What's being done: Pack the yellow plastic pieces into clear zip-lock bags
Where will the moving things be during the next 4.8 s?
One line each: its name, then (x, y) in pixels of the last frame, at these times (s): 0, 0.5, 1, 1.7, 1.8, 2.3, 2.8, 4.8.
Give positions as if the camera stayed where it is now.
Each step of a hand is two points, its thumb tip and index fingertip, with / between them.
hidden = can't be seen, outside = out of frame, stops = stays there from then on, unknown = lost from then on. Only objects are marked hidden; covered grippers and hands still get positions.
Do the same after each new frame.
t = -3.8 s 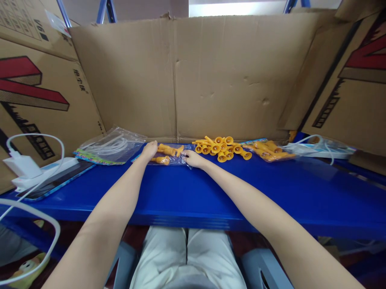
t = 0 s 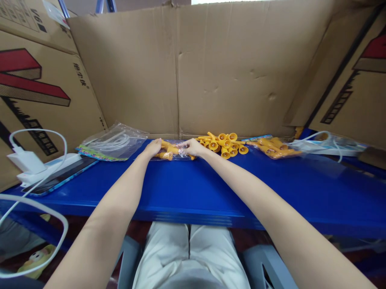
yellow plastic horn piece: (242, 149) (242, 149) (242, 149) (242, 149) (242, 148) (246, 135) (217, 130) (188, 150)
right hand: (180, 151)/(177, 148) (189, 149)/(186, 149) (182, 154)/(175, 152) (235, 128)/(233, 125) (239, 139)/(240, 137) (242, 136)/(246, 132) (214, 133)/(214, 121) (192, 154)/(188, 151)

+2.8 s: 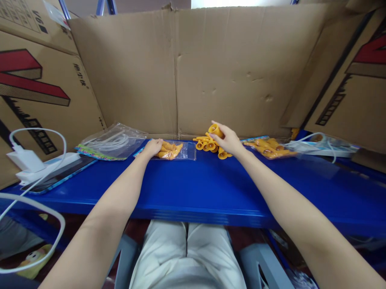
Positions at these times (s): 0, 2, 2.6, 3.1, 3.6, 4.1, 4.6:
yellow plastic horn piece: (215, 131) (186, 150) (184, 151) (183, 151) hidden hidden hidden
left hand: (162, 139)/(162, 143) (166, 139)/(168, 145) (166, 139)/(168, 144) (171, 144)/(169, 141) (168, 137)/(172, 143) (166, 143)/(167, 140) (161, 147)/(158, 144)
right hand: (212, 134)/(212, 122) (190, 154)/(186, 152) (187, 153)/(185, 152) (194, 150)/(190, 148) (189, 151)/(190, 150) (190, 154)/(188, 151) (183, 151)/(184, 154)

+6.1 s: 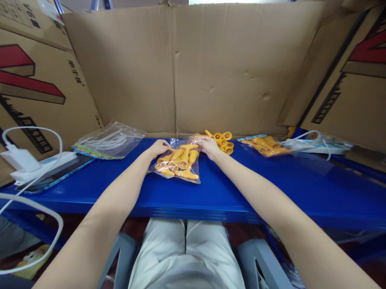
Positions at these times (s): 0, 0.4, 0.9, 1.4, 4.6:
left hand: (172, 150)/(171, 149) (169, 143)/(167, 143) (166, 148)/(166, 144) (161, 148)/(165, 149) (164, 141)/(167, 136)
right hand: (196, 142)/(198, 139) (195, 144)/(197, 142) (194, 145)/(193, 142) (200, 151)/(197, 151) unknown

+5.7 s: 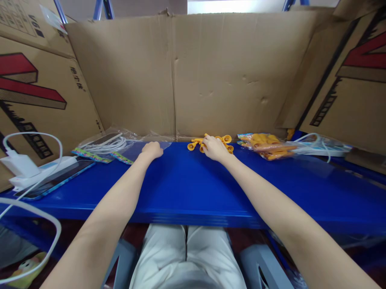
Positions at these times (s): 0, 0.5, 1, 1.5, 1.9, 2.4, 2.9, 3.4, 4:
clear zip-lock bag: (140, 149) (148, 151) (153, 150) (157, 151) (152, 150) (153, 150) (161, 151) (170, 154) (180, 153)
yellow plastic horn piece: (209, 138) (209, 139) (212, 137) (211, 134) (186, 149) (187, 156) (188, 152) (183, 156) (177, 156)
left hand: (162, 150)/(159, 151) (167, 152)/(163, 151) (166, 150)/(162, 152) (168, 154)/(168, 153) (168, 155)/(172, 154) (168, 156)/(169, 155) (179, 152)/(178, 153) (157, 146)/(152, 144) (160, 143)/(158, 148)
right hand: (204, 146)/(202, 145) (204, 147)/(207, 141) (206, 147)/(210, 142) (215, 139)/(216, 136) (194, 152)/(191, 147) (195, 160)/(193, 158) (191, 154)/(189, 150) (192, 160)/(192, 157) (186, 157)/(189, 157)

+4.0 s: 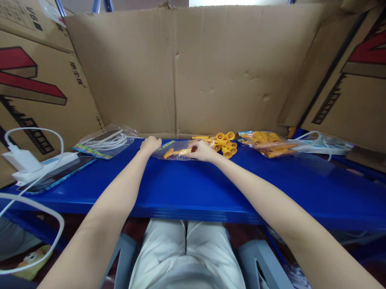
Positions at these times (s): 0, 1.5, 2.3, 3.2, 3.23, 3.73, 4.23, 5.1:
clear zip-lock bag: (181, 150) (184, 152) (171, 151) (173, 152) (173, 152) (172, 152) (172, 153) hidden
yellow plastic horn piece: (178, 153) (174, 155) (162, 155) (163, 156) (163, 156) (163, 156) (163, 156) hidden
yellow plastic horn piece: hidden hidden hidden (210, 141) (210, 141) (209, 133) (202, 141) (182, 153)
left hand: (161, 140)/(158, 145) (169, 147)/(164, 141) (154, 151)/(155, 143) unknown
right hand: (187, 154)/(189, 154) (187, 158)/(182, 154) (205, 139)/(201, 138) (207, 148)/(207, 144) (209, 148)/(208, 143) (211, 134)/(212, 134) (208, 137)/(208, 134) (187, 156)/(185, 152)

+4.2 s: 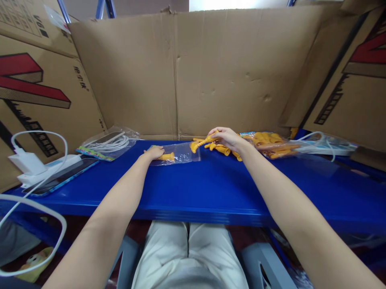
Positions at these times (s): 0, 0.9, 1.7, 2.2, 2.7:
yellow plastic horn piece: (204, 142) (183, 155) (182, 154) stops
right hand: (209, 138)/(209, 136) (189, 157)/(186, 153) (187, 160)/(192, 157) (183, 156)/(187, 151) (186, 156)/(186, 153)

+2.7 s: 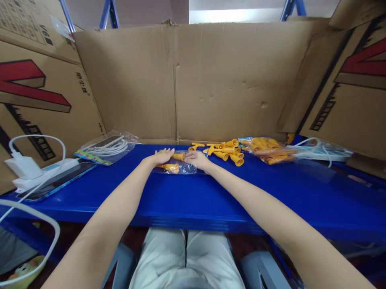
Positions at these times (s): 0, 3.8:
yellow plastic horn piece: (194, 148) (190, 156)
right hand: (185, 161)/(184, 157) (197, 158)/(197, 157)

